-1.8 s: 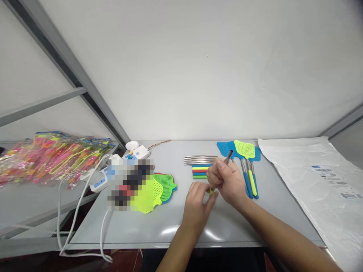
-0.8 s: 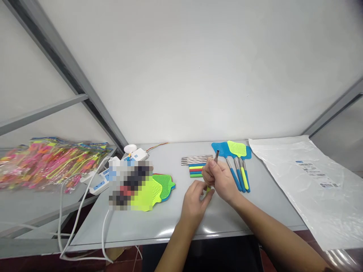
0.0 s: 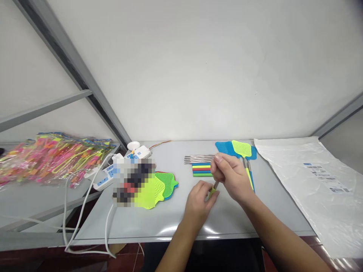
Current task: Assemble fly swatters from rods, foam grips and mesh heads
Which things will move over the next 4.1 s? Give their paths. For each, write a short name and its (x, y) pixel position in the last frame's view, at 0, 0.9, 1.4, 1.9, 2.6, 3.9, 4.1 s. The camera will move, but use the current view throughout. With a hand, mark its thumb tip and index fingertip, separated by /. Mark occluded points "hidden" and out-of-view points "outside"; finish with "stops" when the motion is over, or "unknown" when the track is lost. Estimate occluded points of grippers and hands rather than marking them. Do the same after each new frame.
telescopic metal rod: (217, 184) hidden hidden hidden hidden (109, 183) (112, 181)
yellow-green foam grip: (212, 193) (212, 193) (212, 191) (222, 191) (220, 195) (115, 221) (120, 218)
yellow-green mesh swatter head: (150, 192) (150, 192) (150, 192) (150, 192) (150, 192) (152, 195) (158, 191)
left hand: (216, 192)/(216, 192) (216, 193)/(217, 191) (216, 193)/(218, 192) (214, 195)/(223, 210) (222, 210)/(222, 223) (113, 190)/(127, 195) (117, 188)/(128, 194)
right hand: (216, 156)/(214, 173) (214, 164)/(213, 180) (215, 161)/(213, 171) (235, 143)/(232, 146) (227, 145)/(224, 149) (157, 205)/(149, 207) (174, 197)/(159, 198)

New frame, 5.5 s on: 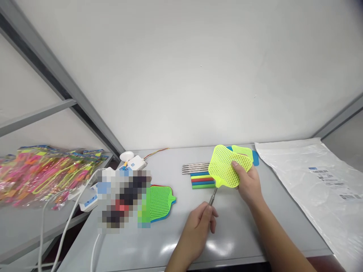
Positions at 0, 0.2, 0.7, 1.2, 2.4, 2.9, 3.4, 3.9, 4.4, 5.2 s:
telescopic metal rod: (213, 198) (213, 198) (212, 198) (210, 201) (220, 208) (230, 197) (230, 185) (230, 181) (239, 170) (251, 169)
yellow-green foam grip: hidden hidden hidden (196, 252) outside outside outside outside outside hidden
yellow-green mesh swatter head: (228, 166) (228, 166) (228, 166) (221, 169) hidden (259, 147) (257, 132) (264, 124) (282, 108) (316, 95)
left hand: (211, 205)/(217, 219) (211, 205)/(216, 218) (210, 207)/(217, 219) (208, 204)/(215, 221) (218, 211)/(222, 226) (220, 215)/(223, 231) (220, 211)/(220, 224) (218, 212)/(216, 230) (221, 206)/(222, 226) (217, 220)/(214, 240)
right hand: (233, 161)/(232, 160) (234, 162)/(233, 158) (233, 163)/(232, 159) (225, 165)/(222, 161) unknown

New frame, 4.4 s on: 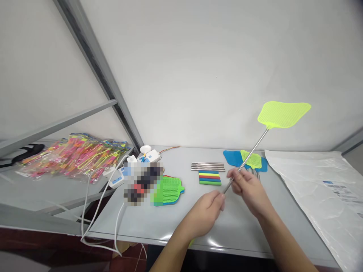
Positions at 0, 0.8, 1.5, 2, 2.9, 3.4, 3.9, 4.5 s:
telescopic metal rod: (242, 165) (253, 166) (272, 165) (285, 164) (289, 176) (283, 179) (249, 184) (220, 183)
yellow-green foam grip: (191, 243) hidden hidden hidden (207, 199) (191, 201) (178, 201) (179, 198)
yellow-green mesh swatter head: (282, 114) (312, 105) outside outside outside outside (349, 159) (280, 159)
left hand: (223, 194)/(223, 211) (219, 205)/(214, 222) (218, 215)/(211, 232) (215, 217)/(212, 234) (206, 197)/(207, 208) (189, 196)/(190, 207) (178, 196)/(177, 208) (176, 195)/(178, 206)
right hand: (232, 171)/(228, 180) (232, 182)/(227, 192) (256, 172)/(250, 181) (251, 181)/(247, 191) (269, 168)/(251, 167) (275, 166)/(252, 162) (288, 163)/(263, 159) (278, 162)/(258, 157)

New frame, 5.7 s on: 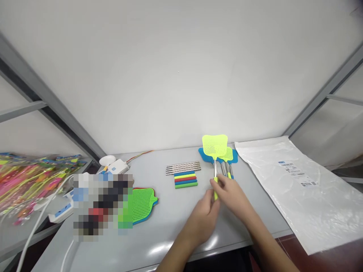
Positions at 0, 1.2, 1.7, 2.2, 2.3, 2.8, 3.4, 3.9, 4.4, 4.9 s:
telescopic metal rod: (216, 169) (221, 168) (224, 167) (221, 167) (220, 167) (217, 166) (219, 166) (215, 168) stops
yellow-green foam grip: (216, 191) (227, 187) (228, 184) (228, 183) (227, 183) (226, 183) (227, 183) hidden hidden hidden
yellow-green mesh swatter head: (215, 146) (217, 152) (218, 151) (216, 150) (214, 151) (210, 151) (212, 151) (210, 154) stops
telescopic metal rod: hidden hidden hidden hidden hidden hidden hidden (183, 165) (183, 165) (174, 155)
left hand: (222, 199)/(226, 199) (215, 197)/(216, 202) (232, 194)/(233, 180) (233, 194)/(231, 182) (233, 195)/(231, 183) (233, 196)/(230, 181) (233, 197)/(232, 183) (198, 209)/(198, 202) (181, 209)/(182, 201) (180, 201)/(180, 195)
right hand: (212, 179)/(217, 189) (225, 171)/(222, 165) (232, 177)/(230, 171) (231, 177)/(228, 174) (231, 177)/(228, 174) (231, 177)/(227, 175) (230, 178)/(227, 176) (212, 178)/(208, 177) (169, 167)/(170, 168) (169, 159)/(170, 159)

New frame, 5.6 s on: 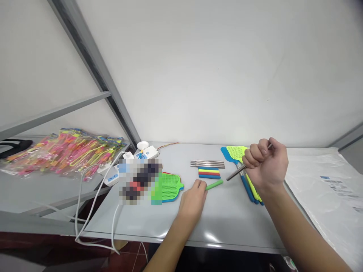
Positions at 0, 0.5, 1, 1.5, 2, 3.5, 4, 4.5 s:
telescopic metal rod: (247, 164) (250, 173) (232, 184) (228, 190) (218, 194) hidden hidden (168, 181)
green foam grip: (214, 185) (214, 195) (214, 200) (215, 199) (212, 200) hidden hidden (168, 201)
left hand: (204, 192)/(205, 190) (217, 194)/(218, 191) (220, 199)/(220, 196) (220, 199)/(221, 197) (216, 198)/(218, 199) (213, 200)/(217, 199) (216, 201)/(219, 194) (170, 197)/(178, 201)
right hand: (269, 140)/(267, 156) (282, 145)/(278, 168) (250, 154)/(252, 177) (243, 163)/(245, 186) (226, 169)/(228, 188) (207, 184)/(215, 197) (210, 187)/(216, 200) (181, 183)/(176, 176)

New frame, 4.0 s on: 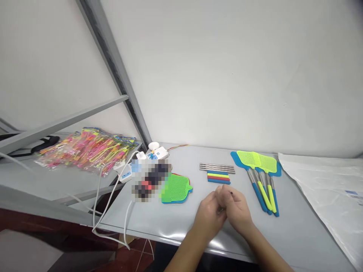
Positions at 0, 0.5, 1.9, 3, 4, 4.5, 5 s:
telescopic metal rod: hidden (171, 185) (221, 199) (232, 204) (225, 200) (224, 207) (239, 199)
green foam grip: hidden (177, 202) hidden hidden hidden (206, 255) (200, 261)
green mesh swatter head: (176, 188) (176, 188) (241, 173) (251, 183) (241, 172) (236, 179) (261, 165)
left hand: (227, 206)/(230, 199) (182, 197)/(189, 202) (222, 211)/(226, 213) (231, 213)/(235, 215) (224, 208)/(229, 217) (223, 205)/(233, 217) (228, 216)/(229, 233)
right hand: (221, 191)/(227, 205) (193, 185)/(187, 177) (251, 179)/(250, 172) (262, 186)/(264, 175) (248, 182)/(242, 172) (228, 195)/(218, 198) (251, 176)/(241, 177)

